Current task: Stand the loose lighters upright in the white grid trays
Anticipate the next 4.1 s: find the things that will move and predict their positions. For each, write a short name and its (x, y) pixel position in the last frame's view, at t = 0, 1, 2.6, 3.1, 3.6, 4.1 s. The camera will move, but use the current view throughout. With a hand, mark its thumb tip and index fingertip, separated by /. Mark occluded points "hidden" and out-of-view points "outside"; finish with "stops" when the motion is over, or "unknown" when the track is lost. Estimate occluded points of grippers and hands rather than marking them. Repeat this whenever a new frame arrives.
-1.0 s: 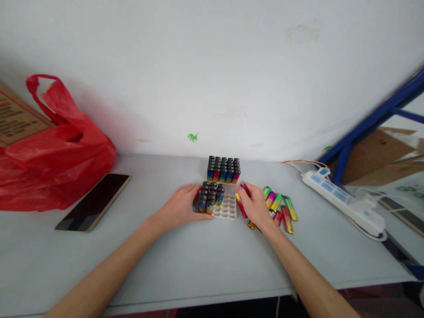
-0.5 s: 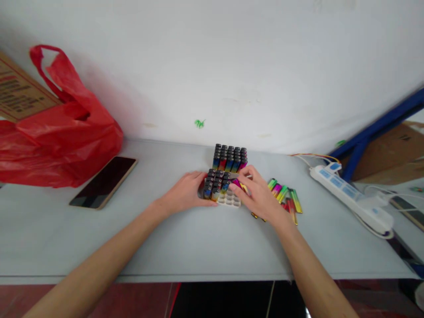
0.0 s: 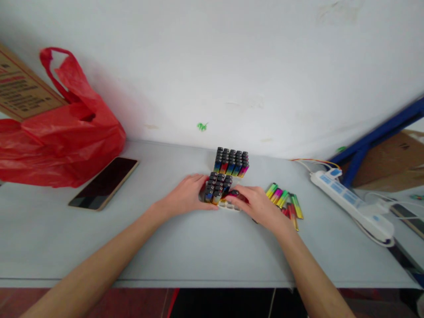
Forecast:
green and yellow lighter: (271, 190) (262, 182) (248, 179) (231, 196) (225, 198) (224, 199)
right hand: (225, 196)/(232, 202) (259, 183)/(261, 177) (239, 176)/(239, 182) (230, 192)/(237, 204) (223, 192)/(237, 204) (291, 197)/(294, 193)

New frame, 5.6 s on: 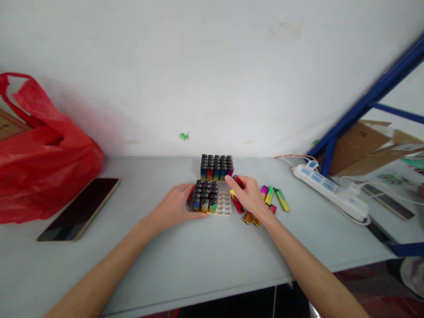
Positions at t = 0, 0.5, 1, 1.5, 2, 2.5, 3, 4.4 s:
red and gold lighter: (238, 183) (238, 186) (236, 182) (226, 188) (223, 190) stops
green and yellow lighter: (282, 200) (282, 200) (282, 200) (282, 200) (282, 200) (282, 200) (282, 200) (253, 165)
right hand: (225, 175)/(240, 190) (225, 182)/(238, 197) (226, 181)/(233, 192) (223, 185)/(228, 196) (217, 194)/(219, 196) (239, 185)/(236, 179) (266, 183)/(264, 179) (244, 163)/(245, 173)

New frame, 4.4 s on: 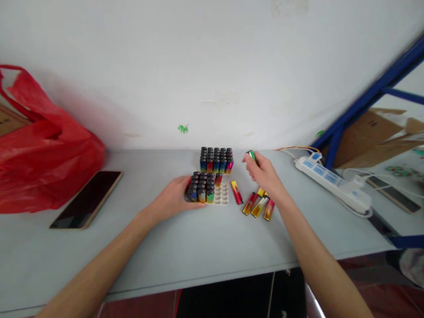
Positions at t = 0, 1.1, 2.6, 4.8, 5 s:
green and yellow lighter: (252, 157) (240, 180) (219, 180) stops
green and yellow lighter: (261, 191) (261, 191) (261, 191) (244, 168) (233, 183)
right hand: (243, 156)/(245, 165) (231, 175)/(240, 187) (215, 185)/(220, 188) (241, 171)/(241, 173) (222, 179)/(236, 191)

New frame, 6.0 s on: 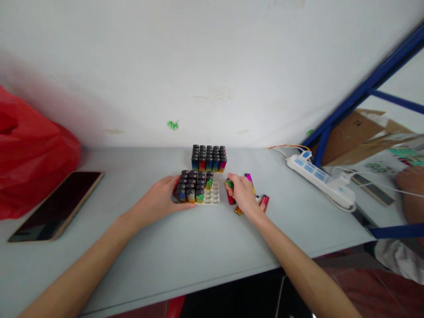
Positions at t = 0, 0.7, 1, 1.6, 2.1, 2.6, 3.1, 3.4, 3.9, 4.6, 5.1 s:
green and yellow lighter: (230, 184) (229, 182) (224, 183) (209, 186) stops
purple and yellow lighter: (250, 181) (250, 181) (250, 181) (250, 181) (249, 182) (244, 168) (232, 181) (233, 180) (234, 178) (216, 188) (209, 192)
right hand: (228, 173)/(232, 193) (229, 169)/(224, 187) (216, 181)/(219, 186) (211, 185)/(213, 188) (244, 171)/(246, 171) (239, 167)/(236, 170) (224, 178)/(232, 190) (223, 177)/(232, 189) (224, 175)/(232, 186) (211, 191)/(218, 197) (219, 186)/(227, 196)

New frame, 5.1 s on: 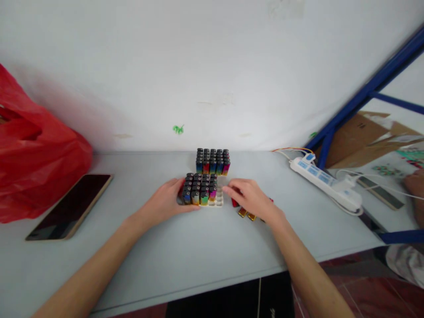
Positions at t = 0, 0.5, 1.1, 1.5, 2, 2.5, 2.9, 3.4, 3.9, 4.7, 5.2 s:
red and gold lighter: (267, 210) (267, 210) (265, 209) (276, 205) (241, 166) (235, 178) (235, 187) (238, 186) (227, 193) (218, 200) (212, 199)
right hand: (222, 188)/(231, 198) (259, 161)/(257, 169) (262, 213)/(270, 197) (268, 211)/(277, 191) (238, 164)/(244, 153) (227, 174)/(232, 186) (225, 185)/(237, 197) (227, 185)/(237, 195) (221, 189)/(224, 195) (213, 203)/(213, 201) (228, 182)/(235, 193)

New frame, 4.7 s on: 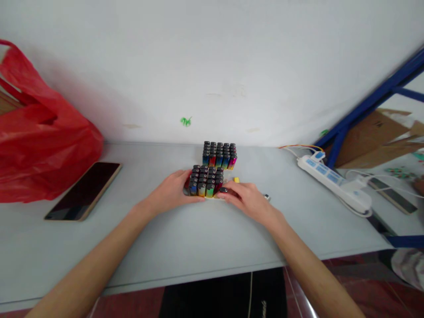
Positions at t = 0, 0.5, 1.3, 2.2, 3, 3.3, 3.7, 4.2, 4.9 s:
silver and gold lighter: (265, 199) (265, 199) (265, 199) (242, 161) (244, 176) (244, 176) (235, 169) (227, 177) (225, 179)
right hand: (218, 195)/(219, 193) (234, 175)/(240, 187) (274, 189)/(274, 186) (234, 159)/(235, 168) (234, 172)/(247, 185) (237, 177)/(245, 185) (234, 170)/(235, 179) (225, 178)/(227, 184) (237, 180)/(235, 172)

